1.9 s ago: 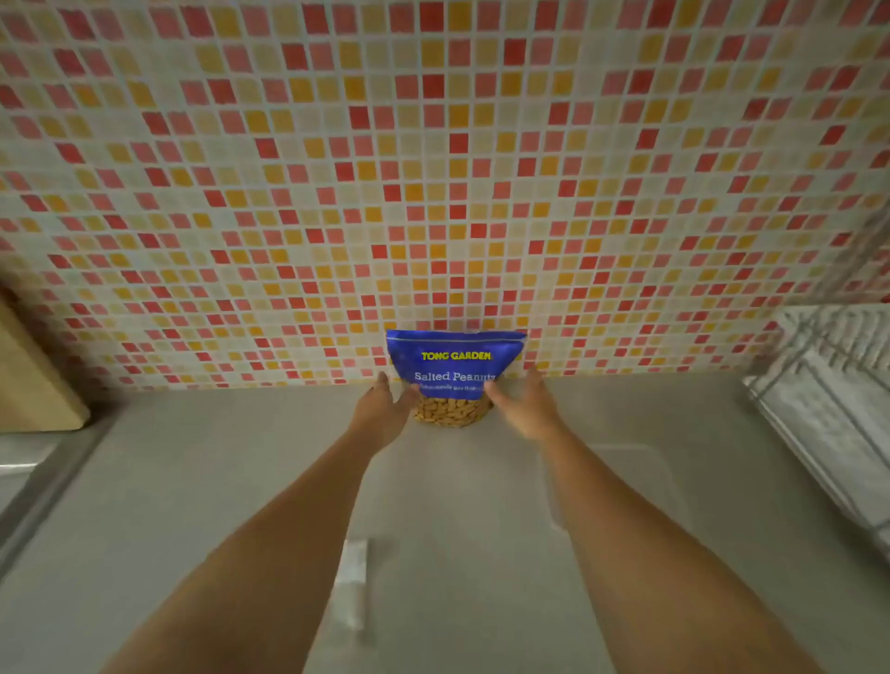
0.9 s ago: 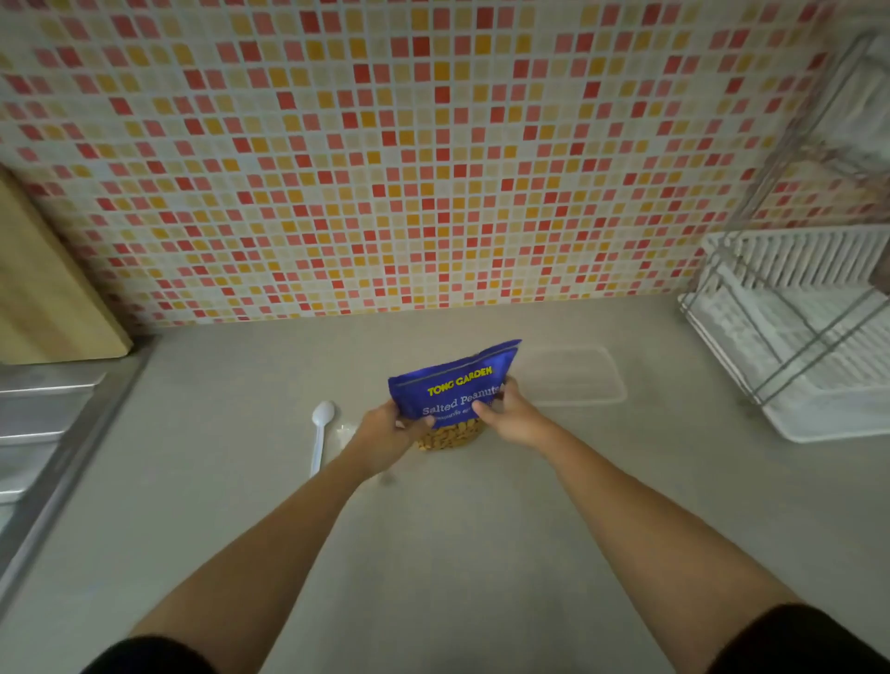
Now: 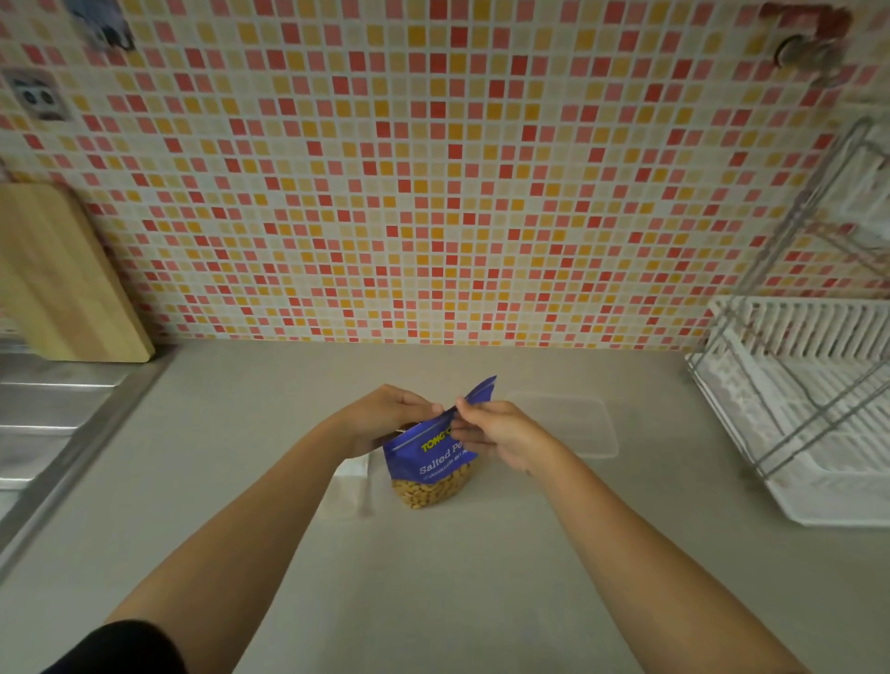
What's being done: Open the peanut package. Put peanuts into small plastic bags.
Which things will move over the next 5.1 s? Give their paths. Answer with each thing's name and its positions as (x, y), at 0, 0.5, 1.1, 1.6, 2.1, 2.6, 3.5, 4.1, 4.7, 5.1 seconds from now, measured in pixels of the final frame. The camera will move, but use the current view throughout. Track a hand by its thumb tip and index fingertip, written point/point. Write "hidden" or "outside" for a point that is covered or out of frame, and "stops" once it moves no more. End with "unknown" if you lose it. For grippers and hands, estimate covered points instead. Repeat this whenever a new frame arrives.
blue salted peanut pouch: (434, 453) (436, 453) (430, 455) (435, 444) (432, 437) (431, 419) stops
small clear zip bag: hidden hidden hidden hidden hidden hidden (348, 480) (402, 483) (435, 480) (434, 479)
left hand: (445, 410)/(444, 422) (446, 411)/(443, 420) (438, 398)/(426, 400) (435, 370)/(434, 373) (398, 427)/(395, 434) (387, 401)/(386, 407) (327, 489)/(328, 483) (376, 466)/(386, 471) (394, 474)/(382, 442) (391, 475)/(381, 433)
right hand: (452, 399)/(449, 413) (455, 406)/(453, 415) (463, 419)/(462, 435) (459, 436)/(466, 460) (491, 428)/(488, 422) (489, 411)/(487, 410) (443, 532)/(472, 491) (418, 495)/(429, 486) (467, 481)/(466, 479) (438, 502)/(469, 442)

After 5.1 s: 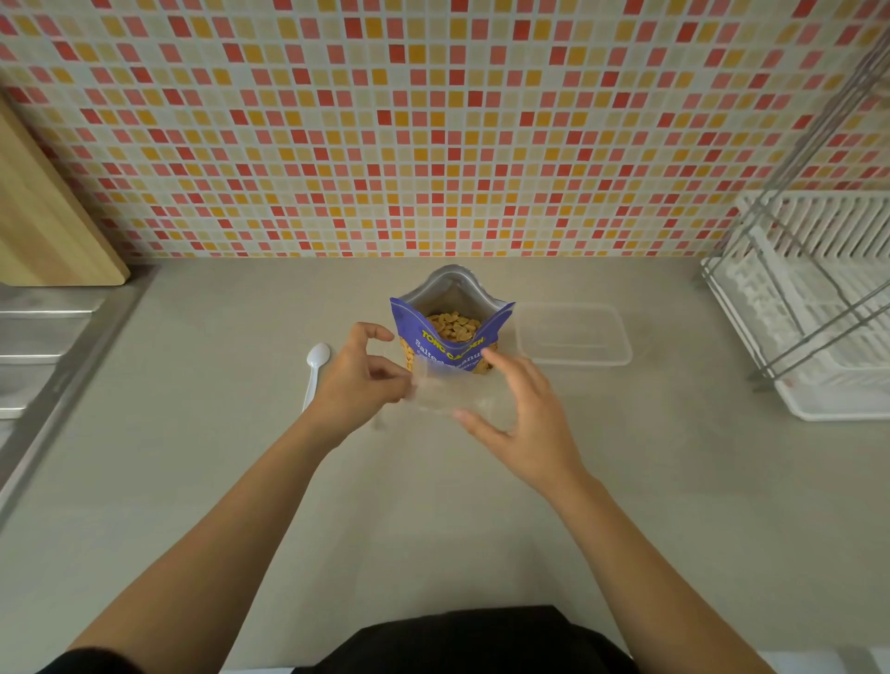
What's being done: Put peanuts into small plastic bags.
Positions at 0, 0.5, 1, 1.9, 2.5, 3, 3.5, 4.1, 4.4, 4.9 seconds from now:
white plastic spoon: (313, 374) (313, 374) (313, 374) (318, 245) (429, 293) (440, 289) (406, 277) (442, 209) (405, 231) (444, 314)
small clear zip bag: (451, 388) (447, 391) (468, 385) (497, 348) (507, 327) (512, 326) (500, 307) (478, 291) (487, 295) (497, 312)
left hand: (405, 386)/(392, 344) (427, 396)/(416, 358) (297, 378)/(304, 387) (318, 289)/(329, 291) (427, 290)/(426, 291) (421, 270)/(429, 285) (365, 247)/(371, 255) (430, 152)/(426, 177) (374, 179)/(382, 201) (432, 285)/(433, 300)
right hand: (458, 410)/(486, 350) (426, 431)/(448, 364) (444, 407)/(464, 360) (465, 357)/(491, 319) (483, 314)/(501, 294) (484, 323)/(501, 298) (476, 315)/(501, 277) (449, 287)/(472, 259) (461, 294)/(487, 265) (473, 308)/(494, 285)

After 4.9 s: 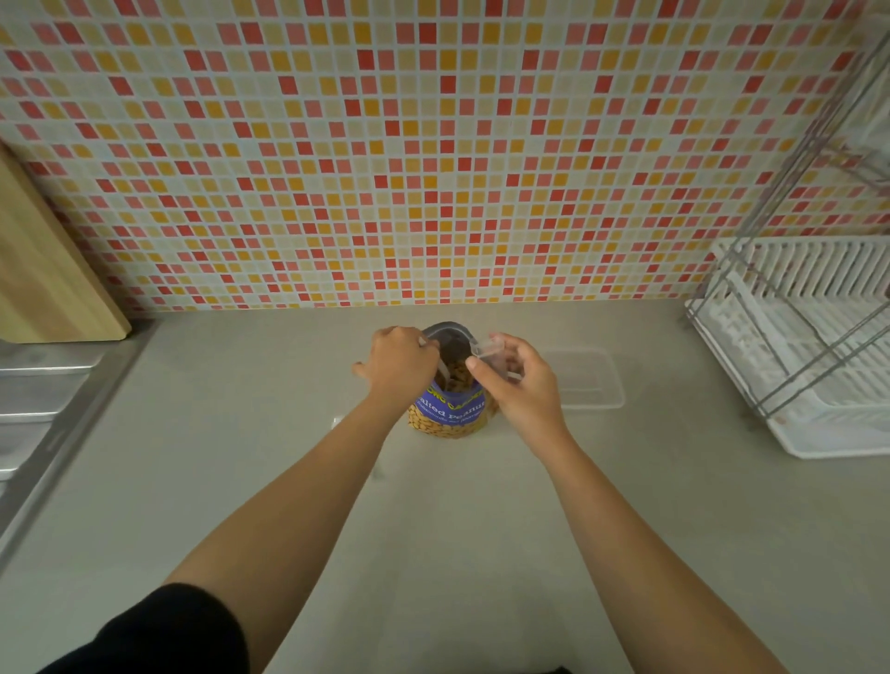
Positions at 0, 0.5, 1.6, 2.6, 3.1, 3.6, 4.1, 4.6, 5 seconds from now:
white plastic spoon: (441, 367) (430, 346) (423, 270) (449, 350) (460, 386) stops
small clear zip bag: (492, 363) (491, 359) (480, 346) (555, 340) (624, 403) (618, 473) stops
left hand: (429, 337)/(429, 352) (404, 315)/(411, 327) (403, 220)/(405, 241) (506, 359)/(506, 316) (608, 425)/(616, 423) (608, 485)/(601, 481) (500, 469)/(501, 471) (350, 465)/(352, 457) (355, 463)/(346, 417)
right hand: (469, 360)/(489, 337) (468, 358)/(486, 333) (454, 347)/(481, 321) (542, 312)/(568, 297) (631, 374)/(632, 371) (623, 447)/(624, 447) (559, 458)/(550, 448) (445, 517)/(467, 479) (448, 513)/(466, 462)

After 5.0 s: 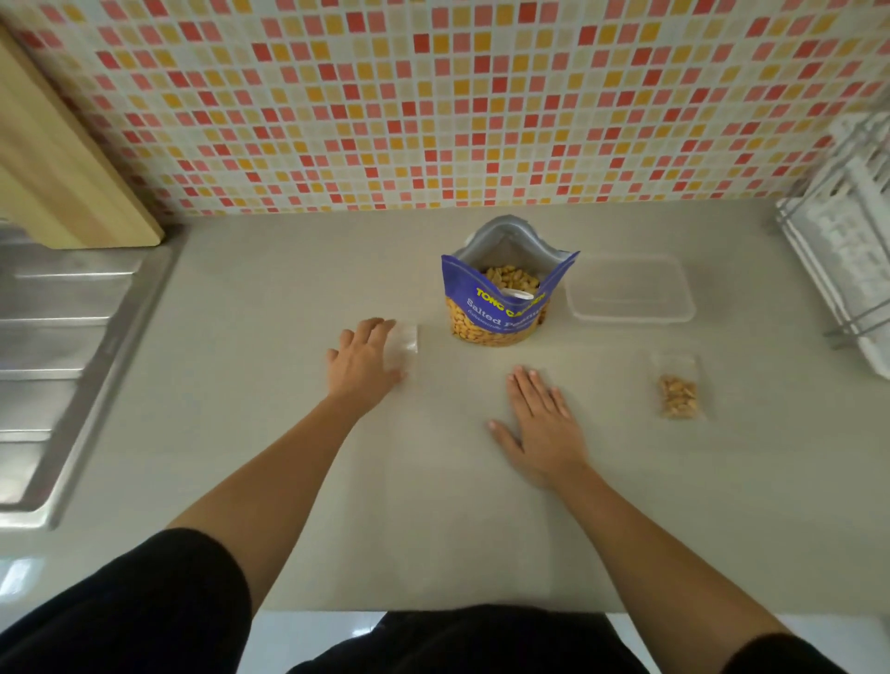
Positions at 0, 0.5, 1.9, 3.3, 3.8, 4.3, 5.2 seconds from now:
white plastic spoon: (517, 293) (517, 293) hidden hidden hidden (501, 268) (486, 275)
small clear zip bag: (400, 350) (399, 349) (566, 353) (582, 347) (608, 287) (579, 272) (586, 268)
left hand: (400, 371)/(389, 325) (401, 365)/(393, 338) (506, 344)/(504, 332) (550, 340)/(556, 346) (524, 301)/(530, 280) (502, 235)/(493, 242) (470, 239)/(480, 257)
right hand: (496, 422)/(513, 374) (493, 422)/(512, 373) (579, 354)/(617, 302) (554, 386)/(565, 306) (573, 309)/(597, 262) (552, 282)/(558, 251) (552, 281)/(566, 250)

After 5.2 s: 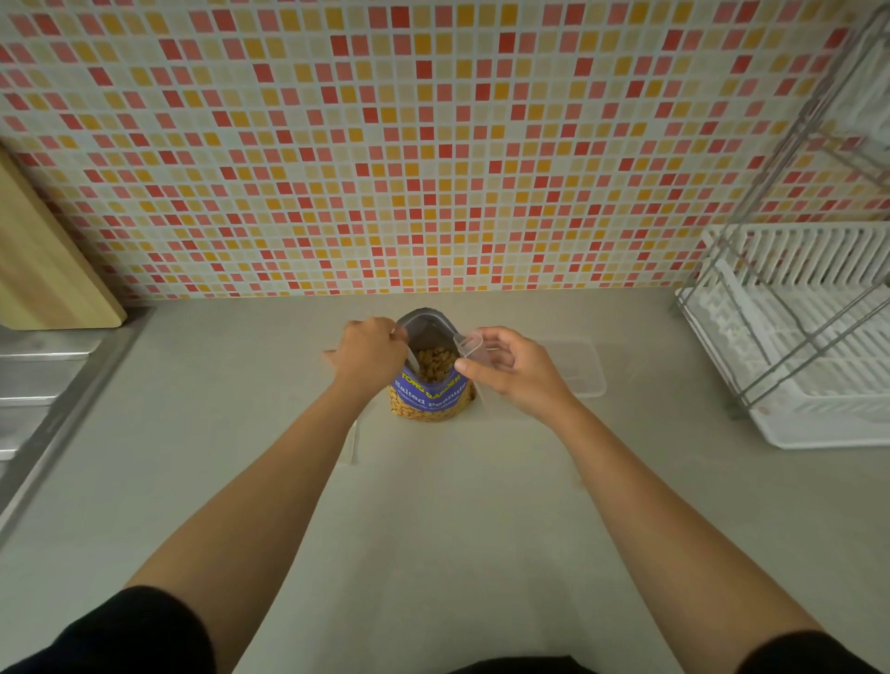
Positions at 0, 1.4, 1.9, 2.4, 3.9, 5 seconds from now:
white plastic spoon: (410, 357) (379, 283) (402, 328) (421, 349) (373, 297) (414, 345)
small clear zip bag: (480, 354) (443, 341) (476, 351) (481, 364) (454, 341) (490, 354)
left hand: (392, 327)/(403, 343) (342, 228)/(364, 248) (369, 283)/(382, 290) (397, 319)/(400, 323) (317, 260)/(340, 271) (390, 298)/(394, 317)
right hand: (455, 365)/(469, 338) (415, 350)/(437, 312) (447, 338)/(471, 315) (458, 357)/(477, 335) (432, 357)/(455, 320) (472, 324)/(493, 322)

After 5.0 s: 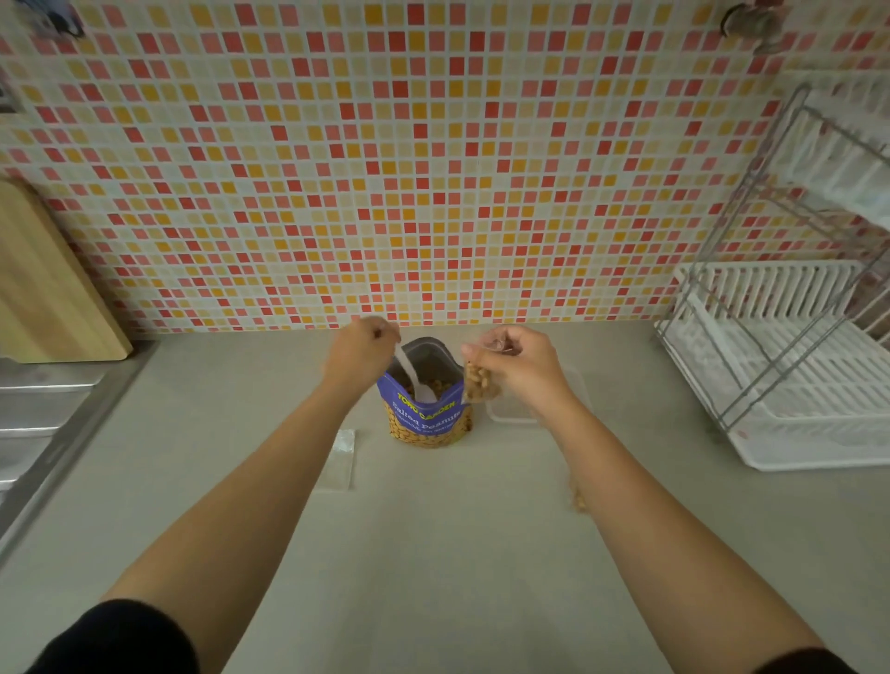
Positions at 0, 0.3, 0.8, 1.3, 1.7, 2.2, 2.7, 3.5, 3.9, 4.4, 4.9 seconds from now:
white plastic spoon: (410, 371) (388, 368) (388, 368) (388, 368) (388, 368) (388, 368) (388, 368) (388, 368) (388, 368) hidden hidden
small clear zip bag: (480, 374) (508, 363) (542, 415) (561, 474) (556, 477) (539, 487) stops
small clear zip bag: hidden hidden hidden hidden hidden (334, 452) (338, 456) (400, 445) (440, 415) (448, 385) (434, 372)
left hand: (388, 327)/(392, 345) (448, 368)/(440, 334) (519, 441)/(526, 444) (540, 495)/(533, 478) (532, 481)/(514, 474) (359, 477)/(359, 472) (331, 447)/(332, 444) (384, 448)/(381, 445) (397, 404)/(413, 403) (401, 382)/(405, 362) (401, 366)/(412, 361)
right hand: (464, 350)/(483, 348) (476, 326)/(508, 334) (546, 387)/(546, 379) (565, 454)/(566, 450) (563, 449)/(562, 436) (423, 513)/(438, 484) (419, 517)/(441, 472) (416, 467)/(432, 449) (476, 418)/(483, 420) (486, 376)/(482, 374) (416, 405)/(437, 332)

